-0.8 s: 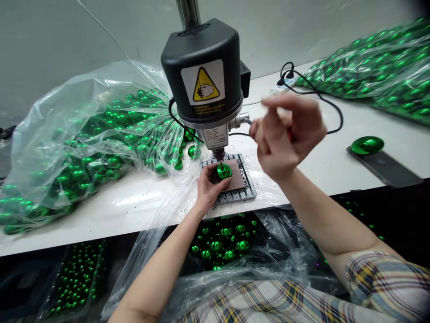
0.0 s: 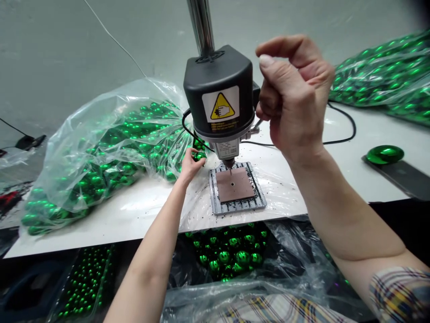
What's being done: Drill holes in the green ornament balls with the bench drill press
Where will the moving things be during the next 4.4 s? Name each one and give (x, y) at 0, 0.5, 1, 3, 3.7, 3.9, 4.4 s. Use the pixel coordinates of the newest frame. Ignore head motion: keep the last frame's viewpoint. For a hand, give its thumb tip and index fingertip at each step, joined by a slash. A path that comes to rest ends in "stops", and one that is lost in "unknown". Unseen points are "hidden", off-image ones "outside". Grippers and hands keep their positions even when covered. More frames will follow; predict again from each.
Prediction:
shiny green ornament ball: (199, 156) (219, 176) (232, 179) (233, 180) hidden hidden hidden
shiny green ornament ball: hidden hidden hidden hidden (185, 159) (185, 160) (212, 179)
left hand: (204, 159)/(199, 152) (220, 176)/(212, 169) (237, 185)/(227, 174) (239, 187)/(229, 174) (194, 172)/(196, 170) (191, 170)/(192, 166) (212, 174)/(213, 175)

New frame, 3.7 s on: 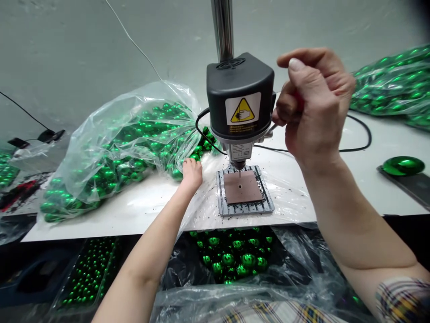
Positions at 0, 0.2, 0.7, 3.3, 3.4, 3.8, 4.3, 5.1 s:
drill press lever with red knob: (275, 125) (277, 125) (279, 124) (280, 147) (285, 142) (279, 127) (276, 127) (281, 127)
shiny green ornament ball: (195, 158) (194, 159) (222, 179) (241, 182) (242, 182) (242, 265) hidden hidden
shiny green ornament ball: hidden hidden hidden hidden hidden (199, 160) (200, 155) (237, 182)
left hand: (202, 171)/(204, 169) (200, 169)/(201, 165) (222, 174)/(222, 175) (245, 189)/(238, 175) (246, 189)/(239, 175) (226, 197)/(223, 194) (203, 162)/(199, 150) (240, 188)/(235, 174)
right hand: (291, 57)/(282, 68) (291, 58)/(282, 68) (291, 60)/(286, 68) (286, 170)/(271, 162) (296, 141)/(278, 134) (291, 66)/(287, 65) (289, 71)/(284, 71) (291, 70)/(285, 72)

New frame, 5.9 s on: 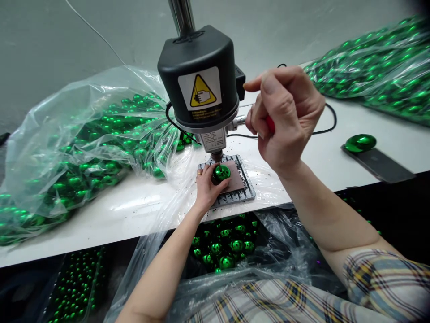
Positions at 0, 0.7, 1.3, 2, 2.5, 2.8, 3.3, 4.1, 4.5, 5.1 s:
drill press lever with red knob: (248, 120) (248, 134) (246, 106) (242, 103) (244, 107) (247, 108) stops
shiny green ornament ball: (222, 173) (222, 174) (212, 201) hidden hidden hidden hidden hidden hidden hidden
shiny green ornament ball: hidden hidden hidden (181, 144) (230, 200) hidden hidden (207, 191) (205, 183) (217, 173)
left hand: (229, 179)/(220, 165) (229, 179)/(221, 165) (219, 205)/(211, 190) (188, 147)/(183, 138) (197, 183)/(195, 180) (259, 246)/(271, 238) (253, 225)/(253, 214) (198, 185)/(204, 179) (204, 182)/(203, 176) (224, 179)/(215, 165)
right hand: (270, 84)/(247, 95) (257, 145)/(253, 133) (249, 8)/(244, 23) (249, 10)/(244, 29) (256, 11)/(248, 35) (256, 27)/(268, 57) unknown

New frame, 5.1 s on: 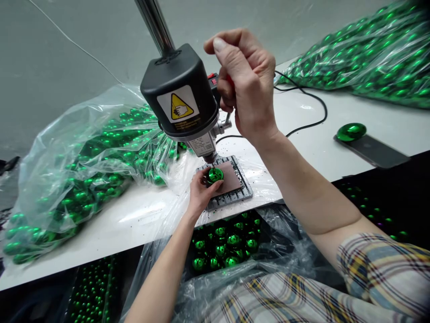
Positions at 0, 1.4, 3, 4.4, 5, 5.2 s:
drill press lever with red knob: (228, 116) (227, 109) (226, 138) (221, 117) stops
shiny green ornament ball: hidden hidden hidden (175, 146) (190, 174) (197, 178)
left hand: (221, 181)/(212, 168) (225, 179)/(215, 168) (226, 180)/(216, 169) (183, 156)/(184, 145) (182, 168)/(189, 169) (192, 175)/(190, 173)
right hand: (215, 33)/(213, 54) (211, 29)/(209, 50) (235, 144)/(224, 141) (210, 49)/(207, 61) (210, 42)/(209, 60) (209, 44)/(210, 62)

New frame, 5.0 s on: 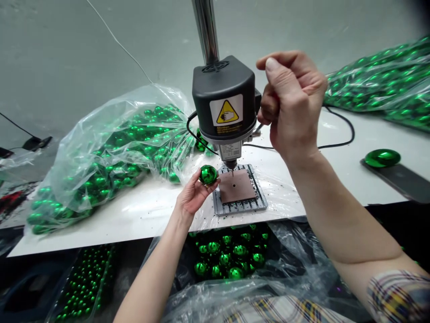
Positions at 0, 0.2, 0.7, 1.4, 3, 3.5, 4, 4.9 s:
shiny green ornament ball: (208, 175) (214, 179) (225, 178) (235, 180) (235, 181) (234, 183) hidden hidden
left hand: (203, 167)/(207, 170) (211, 176)/(207, 174) (228, 179)/(216, 175) (240, 187)/(231, 174) (241, 188)/(232, 175) (239, 189)/(229, 179) (194, 162)/(201, 158) (196, 169)/(199, 167)
right hand: (270, 54)/(264, 70) (269, 56)/(265, 72) (271, 48)/(266, 71) (273, 46)/(266, 71) unknown

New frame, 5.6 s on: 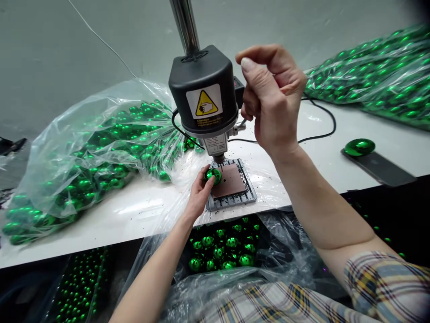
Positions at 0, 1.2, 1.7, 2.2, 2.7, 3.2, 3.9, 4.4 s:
drill press lever with red knob: (245, 119) (244, 129) (246, 137) (244, 129) (239, 119) (237, 117) (240, 121) (242, 121)
shiny green ornament ball: (213, 176) (224, 177) (224, 177) (224, 178) hidden hidden hidden hidden
shiny green ornament ball: hidden hidden hidden hidden hidden hidden (206, 178) (221, 176)
left hand: (213, 176)/(209, 165) (232, 183)/(222, 169) (232, 183)/(222, 169) (232, 183)/(221, 171) (192, 151)/(193, 149) unknown
right hand: (243, 57)/(240, 68) (255, 96)/(246, 101) (258, 141)/(254, 131) (257, 96)/(252, 90) (243, 56)/(240, 62) (241, 60)/(238, 63) (246, 55)/(240, 64) (248, 53)/(242, 64)

